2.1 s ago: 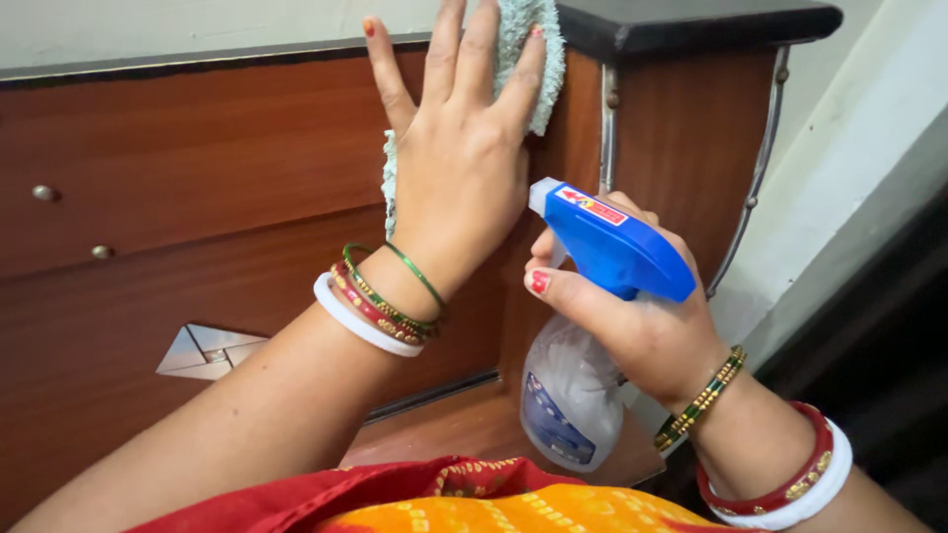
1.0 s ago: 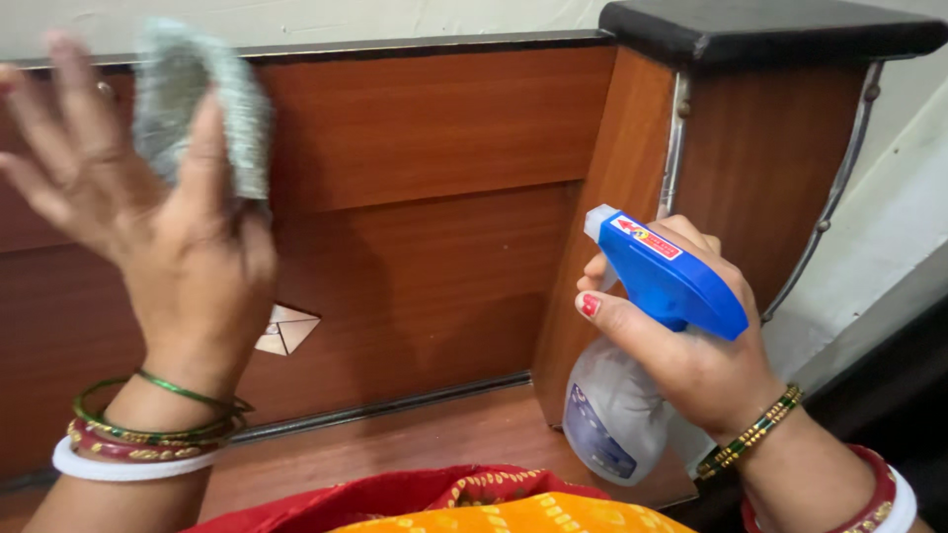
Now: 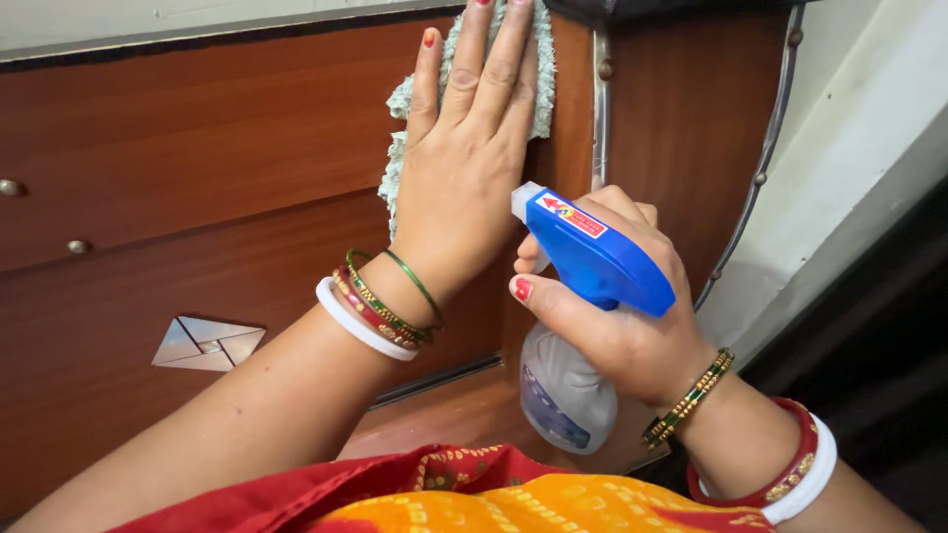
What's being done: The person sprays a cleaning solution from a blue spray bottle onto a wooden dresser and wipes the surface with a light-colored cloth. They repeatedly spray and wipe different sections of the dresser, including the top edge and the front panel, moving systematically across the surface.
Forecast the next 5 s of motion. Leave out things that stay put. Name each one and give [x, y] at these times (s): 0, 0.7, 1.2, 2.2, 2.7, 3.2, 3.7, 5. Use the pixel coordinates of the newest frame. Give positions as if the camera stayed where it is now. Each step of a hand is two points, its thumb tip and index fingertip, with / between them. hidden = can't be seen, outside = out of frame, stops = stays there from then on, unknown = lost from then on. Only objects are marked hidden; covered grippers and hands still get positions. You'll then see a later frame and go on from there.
light green cloth: [474, 96] [428, 233] [268, 247] [446, 225] [450, 288] [360, 356] [331, 251] [445, 277]
clear spray bottle with blue trigger head: [581, 311] [583, 312] [584, 316] [589, 326] [597, 322] [590, 321] [582, 316] [590, 320]
left hand: [506, 128]/[522, 30] [457, 266]/[491, 215] [270, 293]/[291, 223] [456, 254]/[467, 187] [481, 314]/[493, 278] [380, 381]/[392, 358] [346, 280]/[376, 226] [479, 310]/[491, 279]

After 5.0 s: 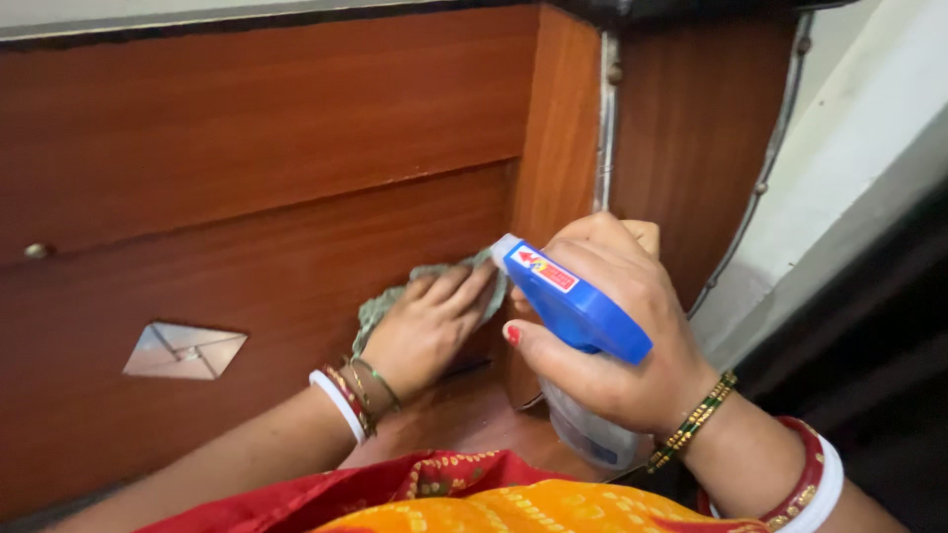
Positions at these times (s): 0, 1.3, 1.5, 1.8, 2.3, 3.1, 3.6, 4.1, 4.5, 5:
light green cloth: [430, 296] [295, 345] [231, 166] [351, 169] [442, 130] [513, 49] [394, 89] [262, 133] [145, 173] [78, 245]
clear spray bottle with blue trigger head: [585, 355] [579, 364] [588, 361] [584, 364] [581, 366] [557, 358] [565, 350] [557, 352] [541, 374] [568, 323]
left hand: [467, 330]/[479, 297] [268, 388]/[296, 334] [230, 242]/[258, 178] [362, 205]/[391, 143] [463, 160]/[495, 83] [474, 62]/[503, 41] unknown
right hand: [519, 339]/[522, 292] [518, 338]/[524, 304] [519, 341]/[525, 297] [518, 341]/[527, 303] [513, 343]/[526, 307] [499, 288]/[506, 219] [510, 280]/[523, 191] [500, 288]/[504, 227] [469, 338]/[467, 298] [511, 301]/[519, 302]

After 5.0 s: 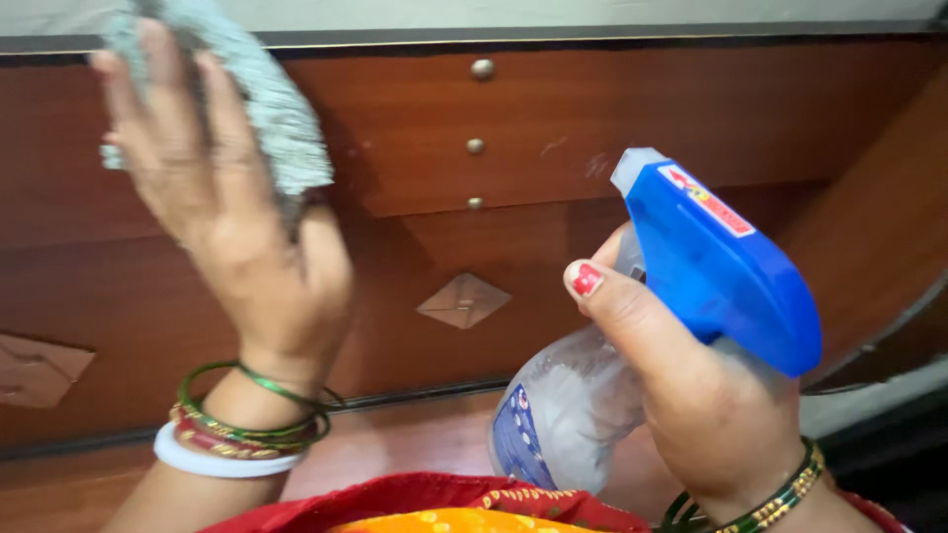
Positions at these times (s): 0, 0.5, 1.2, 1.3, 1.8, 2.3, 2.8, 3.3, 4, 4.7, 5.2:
light green cloth: [237, 101] [470, 121] [397, 98] [326, 88] [99, 18] [275, 1] outside outside outside outside [532, 20]
clear spray bottle with blue trigger head: [644, 326] [614, 346] [610, 345] [603, 344] [601, 338] [603, 347] [581, 353] [524, 375] [479, 401] [607, 357] [576, 409]
left hand: [290, 201]/[220, 59] [480, 172]/[521, 82] [391, 184]/[443, 76] [313, 151]/[364, 51] [119, 141]/outside [310, 8]/outside outside outside outside [385, 3]/outside [617, 54]/[616, 32]
right hand: [592, 283]/[598, 288] [548, 309]/[558, 278] [541, 298]/[553, 264] [541, 299]/[551, 262] [543, 298]/[552, 268] [542, 297]/[554, 263] [517, 301]/[534, 246] [450, 319]/[472, 261] [439, 317]/[479, 261] [570, 219]/[639, 122] [534, 317]/[576, 268]

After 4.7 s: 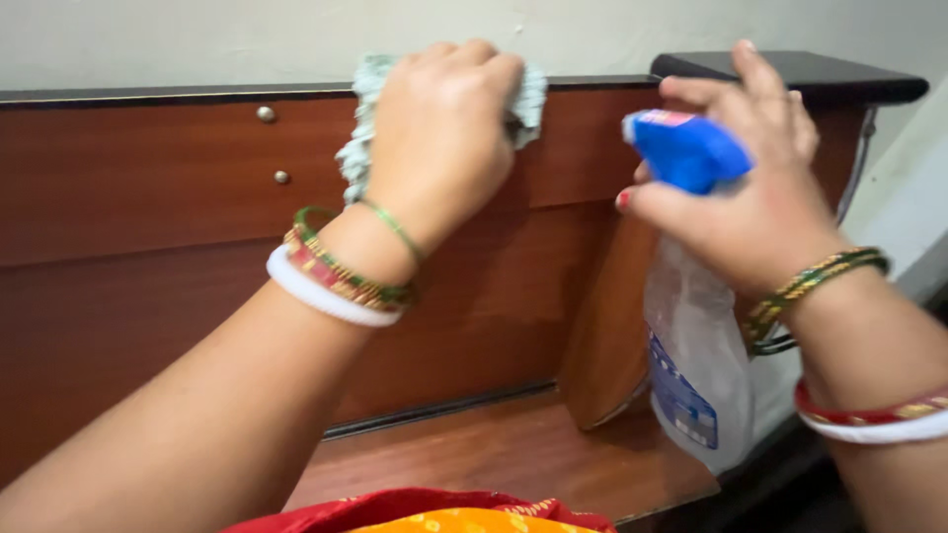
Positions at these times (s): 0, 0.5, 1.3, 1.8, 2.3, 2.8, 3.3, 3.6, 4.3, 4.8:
light green cloth: [437, 111] [556, 95] [493, 102] [612, 95] [454, 96] [480, 108] [567, 119] [384, 157] [572, 138] [543, 143]
clear spray bottle with blue trigger head: [689, 281] [669, 334] [665, 258] [662, 250] [650, 246] [656, 238] [655, 240] [644, 245] [659, 239] [656, 244]
left hand: [485, 104]/[502, 99] [618, 104]/[612, 91] [496, 132]/[535, 69] [666, 108]/[672, 90] [434, 136]/[474, 86] [520, 141]/[556, 85] [609, 166]/[637, 113] [408, 211]/[441, 157] [616, 185]/[638, 134] [568, 199]/[600, 147]
right hand: [638, 204]/[661, 137] [619, 282]/[633, 242] [637, 218]/[661, 204] [637, 215]/[667, 198] [629, 210]/[653, 200] [632, 207]/[657, 191] [630, 208]/[659, 193] [629, 214]/[652, 202] [633, 208]/[661, 183] [633, 211]/[659, 191]

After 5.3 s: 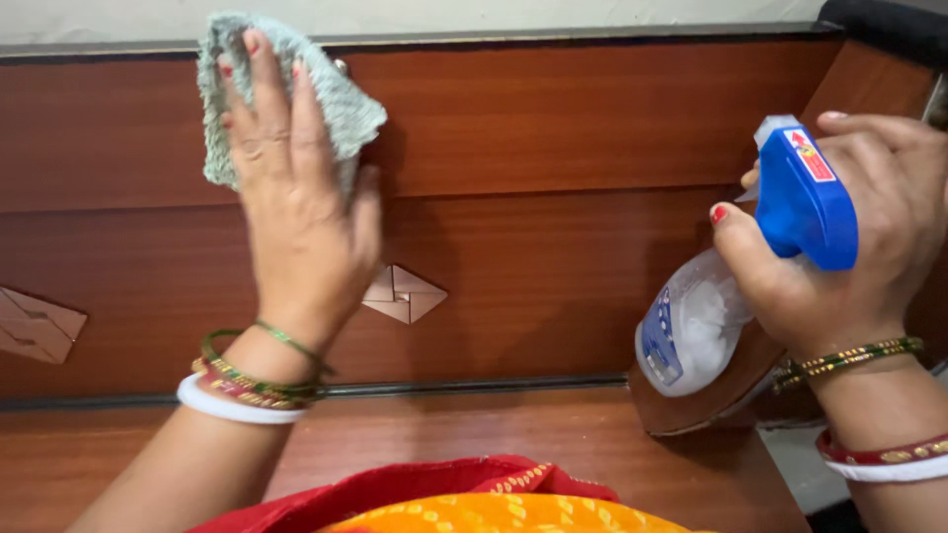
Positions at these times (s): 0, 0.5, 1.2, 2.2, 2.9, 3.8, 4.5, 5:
light green cloth: [284, 107] [668, 146] [425, 108] [23, 95] outside [192, 120] outside [207, 119]
clear spray bottle with blue trigger head: [738, 259] [756, 263] [732, 264] [430, 232] [357, 258] [368, 223] [345, 200] [371, 220]
left hand: [362, 170]/[310, 68] [714, 215]/[761, 141] [433, 167]/[501, 69] [58, 178]/outside outside [261, 185]/[178, 55] outside [286, 171]/[254, 40]
right hand: [746, 222]/[764, 211] [727, 217]/[777, 195] [726, 221]/[754, 217] [370, 210]/[369, 172] [268, 227]/[300, 203] [305, 186]/[295, 132] [287, 153]/[249, 42] [319, 172]/[318, 132]

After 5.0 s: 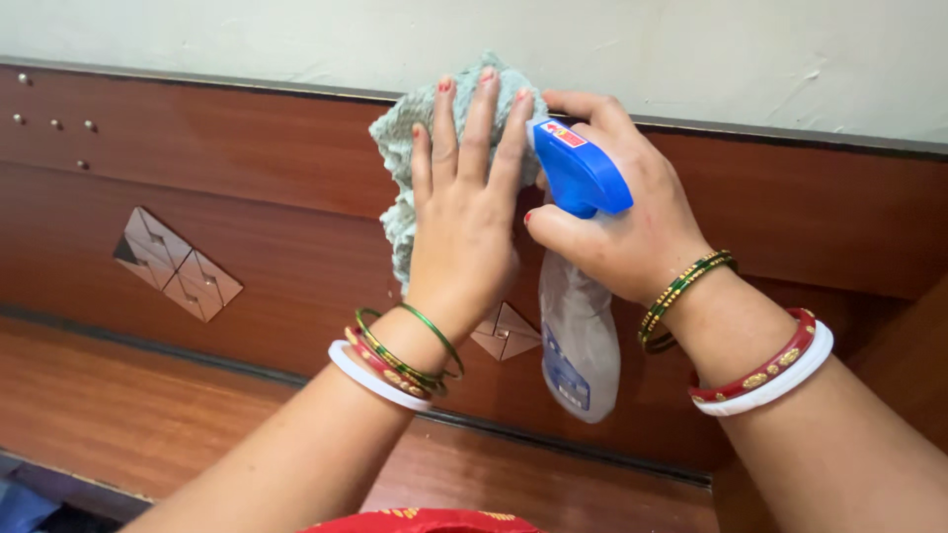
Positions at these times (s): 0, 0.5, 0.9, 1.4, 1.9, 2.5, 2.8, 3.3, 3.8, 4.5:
light green cloth: [452, 148] [283, 155] [174, 136] [363, 139] [79, 85] [347, 162] [395, 162] [79, 171] [341, 235] [472, 286]
clear spray bottle with blue trigger head: [578, 266] [578, 268] [571, 273] [570, 271] [559, 267] [556, 265] [560, 270] [551, 266] [559, 267] [658, 465]
left hand: [489, 201]/[521, 95] [289, 203]/[311, 118] [242, 197]/[158, 86] [393, 143]/[429, 74] [69, 113]/[82, 88] [393, 218]/[388, 100] [408, 209]/[450, 129] [152, 242]/[49, 146] [394, 272]/[326, 201] [479, 342]/[475, 266]
right hand: [545, 215]/[553, 180] [540, 217]/[547, 172] [531, 214]/[546, 180] [529, 214]/[545, 180] [531, 212]/[546, 189] [522, 210]/[543, 180] [525, 214]/[540, 183] [524, 208]/[538, 182] [527, 216]/[538, 182] [621, 409]/[628, 406]

